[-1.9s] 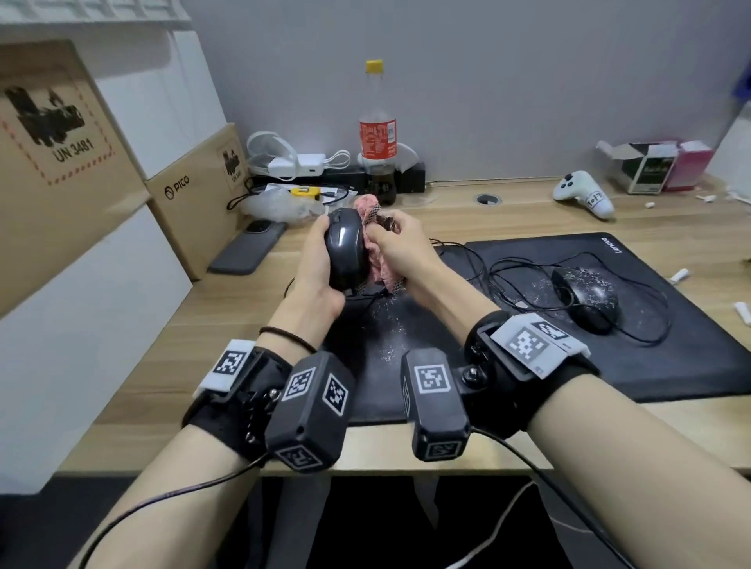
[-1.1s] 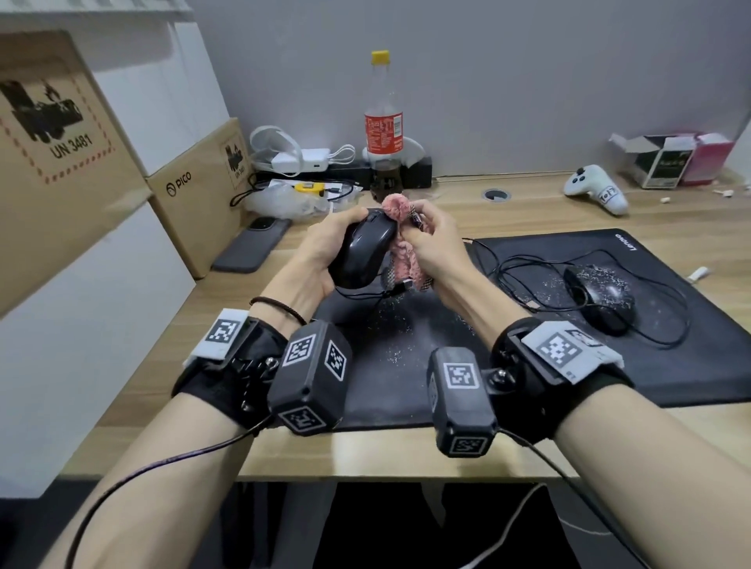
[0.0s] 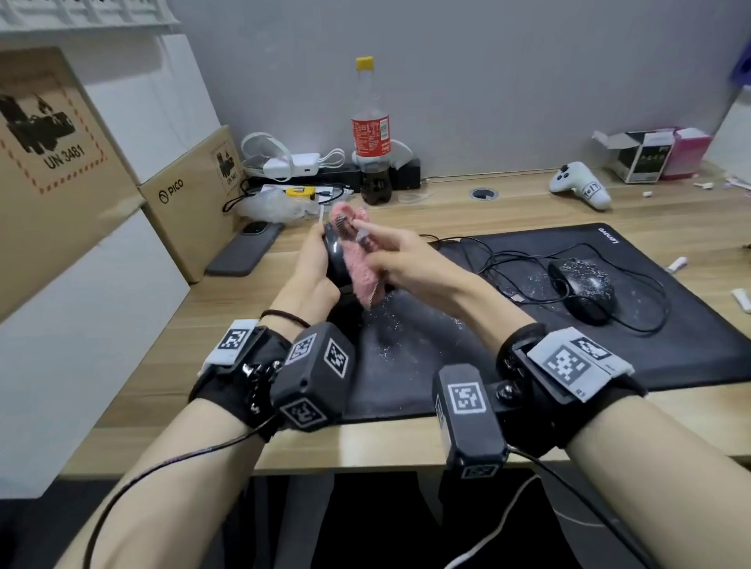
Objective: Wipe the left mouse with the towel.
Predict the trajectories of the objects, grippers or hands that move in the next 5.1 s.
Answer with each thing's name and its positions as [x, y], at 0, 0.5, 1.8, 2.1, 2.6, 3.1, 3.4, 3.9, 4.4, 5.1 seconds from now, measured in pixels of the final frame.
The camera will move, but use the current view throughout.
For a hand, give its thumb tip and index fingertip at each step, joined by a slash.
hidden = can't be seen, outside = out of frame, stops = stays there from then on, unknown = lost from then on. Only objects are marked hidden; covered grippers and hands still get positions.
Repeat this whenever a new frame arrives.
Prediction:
black wired mouse: [334, 253] [342, 226] [338, 239] [340, 272] [345, 271] [336, 271] [347, 268] [347, 257] [339, 242] [327, 232]
pink towel with checkered trim: [358, 256] [360, 260] [361, 271] [371, 260] [374, 260] [376, 260] [397, 235] [379, 226] [375, 221] [360, 225]
left hand: [333, 220]/[363, 228] [337, 204]/[377, 230] [334, 221]/[373, 240] [356, 224]/[378, 230] [356, 230]/[368, 236] [342, 231]/[355, 239] [348, 235]/[364, 239] [336, 225]/[355, 229] [324, 210]/[347, 213] [306, 212]/[330, 213]
right hand: [372, 262]/[351, 225] [338, 250]/[350, 267] [349, 254]/[345, 261] [358, 228]/[358, 240] [368, 219]/[367, 245] [364, 232]/[356, 251] [393, 218]/[385, 226] [380, 246]/[376, 257] [377, 249]/[360, 246] [349, 250]/[346, 248]

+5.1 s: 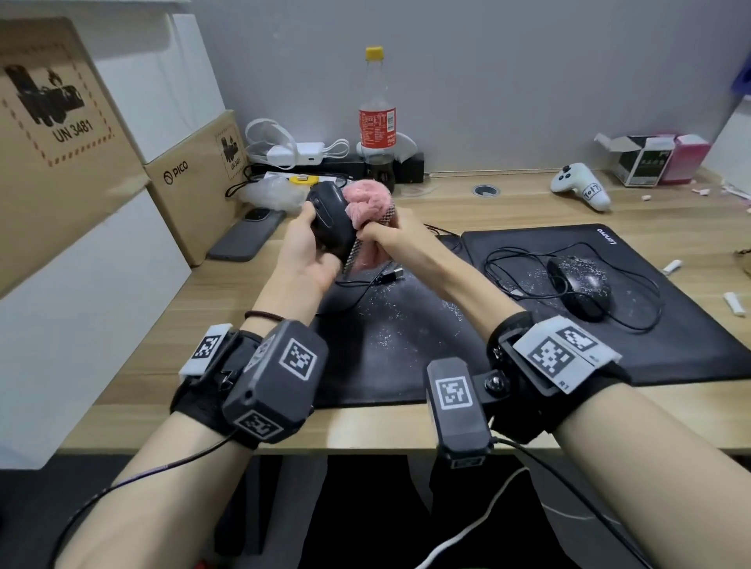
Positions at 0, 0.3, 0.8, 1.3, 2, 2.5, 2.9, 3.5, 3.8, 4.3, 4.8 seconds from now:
black wired mouse: [332, 219] [325, 221] [347, 246] [319, 216] [351, 234] [337, 244] [339, 233] [356, 245] [367, 263] [339, 252] [353, 264]
pink towel with checkered trim: [367, 212] [383, 239] [370, 237] [394, 252] [393, 174] [365, 236] [372, 243] [385, 245] [401, 217] [368, 254] [390, 226]
left hand: [313, 199]/[336, 201] [302, 191]/[328, 197] [345, 203]/[377, 208] [306, 203]/[328, 193] [337, 205]/[362, 206] [337, 211]/[367, 209] [336, 209]/[353, 210] [360, 218]/[372, 223] [382, 230]/[398, 237] [344, 220]/[368, 228] [370, 231]/[385, 235]
right hand: [355, 237]/[353, 234] [365, 236]/[364, 227] [359, 206]/[344, 217] [395, 245]/[380, 235] [393, 172]/[408, 150] [364, 215]/[361, 259] [369, 222]/[361, 255] [390, 220]/[381, 251] [401, 199]/[391, 228] [369, 233]/[368, 253] [386, 208]/[390, 232]

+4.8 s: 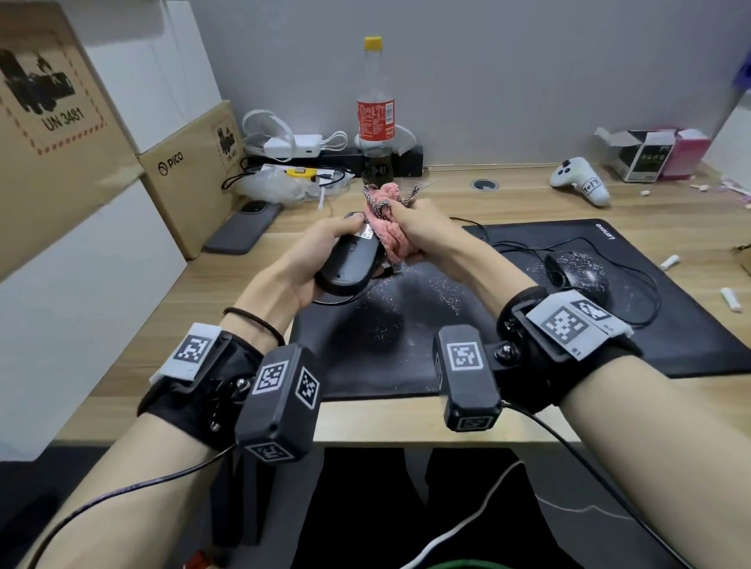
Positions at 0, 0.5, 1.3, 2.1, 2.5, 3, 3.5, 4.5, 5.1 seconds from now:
black wired mouse: [350, 257] [347, 271] [361, 265] [360, 234] [342, 258] [350, 243] [351, 255] [321, 250] [321, 227]
pink towel with checkered trim: [387, 219] [390, 235] [407, 228] [405, 207] [337, 224] [381, 186] [363, 212] [345, 245] [348, 223]
left hand: [366, 224]/[382, 228] [366, 239]/[382, 244] [384, 240]/[365, 218] [354, 195]/[378, 208] [338, 214]/[363, 216] [339, 212]/[362, 216] [347, 213]/[376, 208] [327, 223]/[355, 220] [316, 207]/[342, 206]
right hand: [383, 201]/[387, 225] [377, 213]/[378, 229] [399, 200]/[397, 219] [414, 180]/[412, 204] [348, 224]/[337, 225] [393, 188]/[377, 183] [382, 210]/[366, 188] [345, 246]/[337, 226] [347, 227]/[337, 205]

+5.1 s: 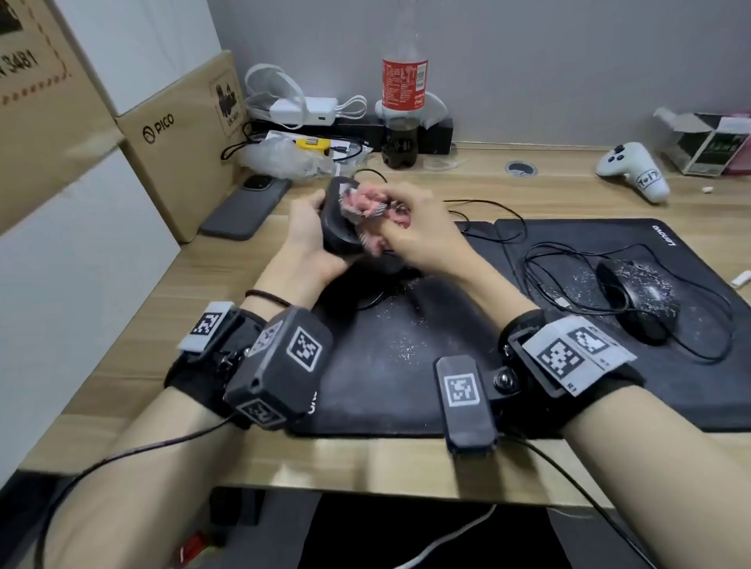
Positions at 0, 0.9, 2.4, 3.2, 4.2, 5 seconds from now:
black wired mouse: [339, 218] [339, 209] [353, 240] [353, 235] [377, 233] [378, 228]
pink towel with checkered trim: [371, 214] [379, 216] [394, 184] [407, 231] [409, 191] [404, 196]
left hand: [334, 193]/[366, 194] [322, 167]/[372, 180] [358, 189]/[381, 207] [324, 217]/[364, 212] [377, 195]/[393, 184] [365, 171]/[387, 187]
right hand: [370, 219]/[359, 192] [373, 217]/[366, 197] [378, 169]/[377, 184] [395, 211]/[386, 231] [412, 177]/[398, 182] [410, 169]/[397, 174]

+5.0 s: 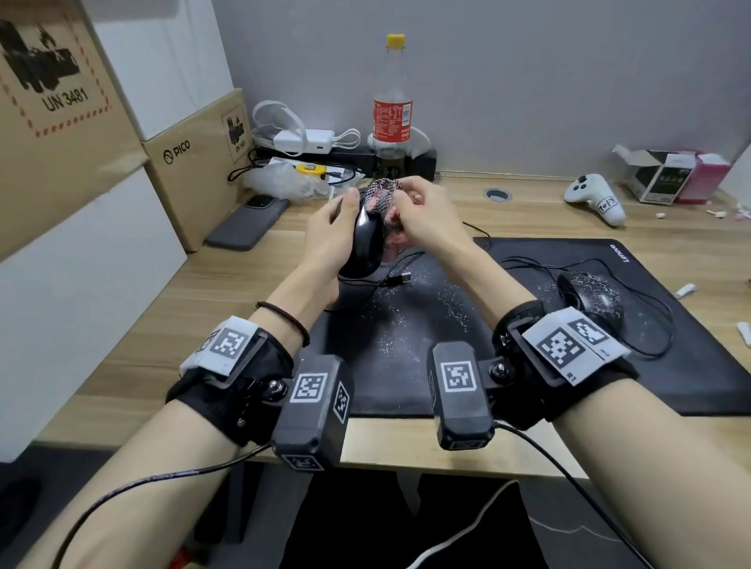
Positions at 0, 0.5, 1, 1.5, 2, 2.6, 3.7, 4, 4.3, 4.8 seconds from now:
black wired mouse: [364, 238] [362, 235] [369, 227] [371, 224] [351, 220] [384, 239] [359, 223] [358, 228] [377, 244] [368, 246]
pink towel with checkered trim: [386, 211] [387, 235] [405, 220] [412, 213] [385, 240] [416, 211] [381, 247] [388, 243] [413, 205] [403, 220]
left hand: [353, 189]/[372, 204] [336, 187]/[354, 216] [343, 187]/[361, 195] [353, 195]/[381, 201] [333, 189]/[354, 198] [366, 199]/[410, 221] [355, 189]/[377, 205] [356, 194]/[388, 212] [391, 221]/[371, 198] [380, 217]/[371, 203]
right hand: [391, 189]/[380, 193] [379, 218]/[385, 214] [403, 202]/[409, 200] [405, 192]/[410, 189] [366, 232]/[383, 222] [408, 194]/[417, 194] [366, 232]/[385, 232] [366, 234]/[384, 220] [402, 180]/[411, 184] [386, 207]/[397, 199]

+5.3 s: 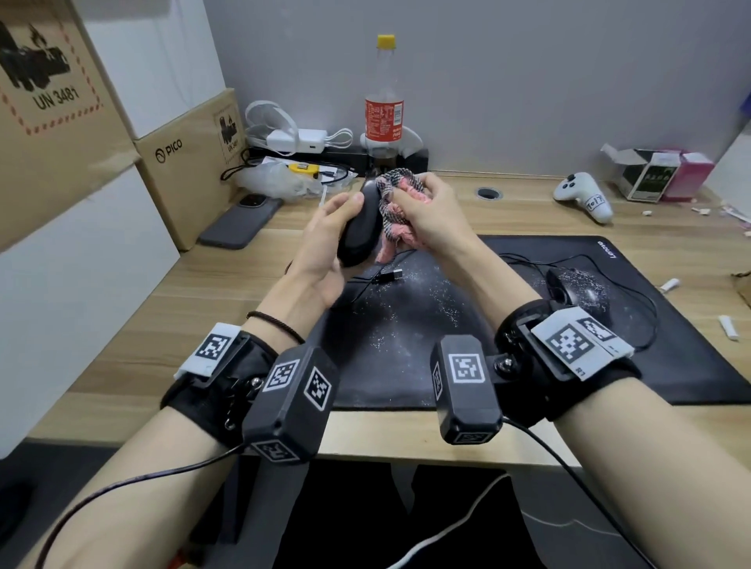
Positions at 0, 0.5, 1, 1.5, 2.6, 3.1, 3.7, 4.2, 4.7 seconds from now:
black wired mouse: [361, 228] [353, 234] [339, 216] [333, 217] [340, 225] [335, 230] [361, 231] [327, 234] [341, 234]
pink towel with checkered trim: [399, 211] [381, 227] [387, 238] [383, 233] [362, 247] [403, 188] [405, 199] [354, 249] [400, 206]
left hand: [368, 198]/[359, 196] [357, 199]/[345, 188] [318, 193]/[354, 196] [314, 198]/[351, 194] [337, 198]/[375, 220] [316, 203]/[348, 206] [349, 206]/[372, 207] [329, 194]/[376, 215] [337, 192]/[375, 209]
right hand: [388, 190]/[398, 188] [363, 216]/[376, 207] [365, 224]/[383, 214] [364, 219]/[372, 214] [353, 252]/[350, 234] [401, 176]/[397, 175] [403, 194]/[403, 188] [348, 253]/[345, 234] [399, 193]/[397, 194]

